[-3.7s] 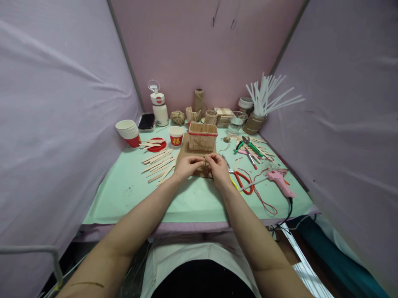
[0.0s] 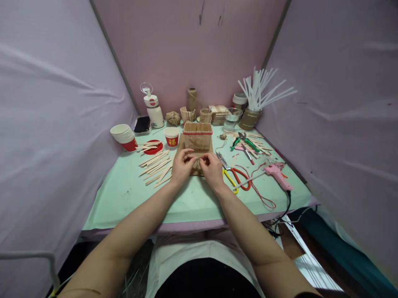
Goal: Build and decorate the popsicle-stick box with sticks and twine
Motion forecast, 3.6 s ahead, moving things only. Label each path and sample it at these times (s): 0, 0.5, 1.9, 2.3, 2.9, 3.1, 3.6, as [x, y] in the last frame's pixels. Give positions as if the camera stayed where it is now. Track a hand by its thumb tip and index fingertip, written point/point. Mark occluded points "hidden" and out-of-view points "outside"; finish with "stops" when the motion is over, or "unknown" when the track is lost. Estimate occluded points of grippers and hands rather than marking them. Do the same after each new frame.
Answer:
left hand: [197, 157]/[193, 151] [196, 157]/[193, 151] [197, 156]/[191, 152] [200, 160]/[196, 159] stops

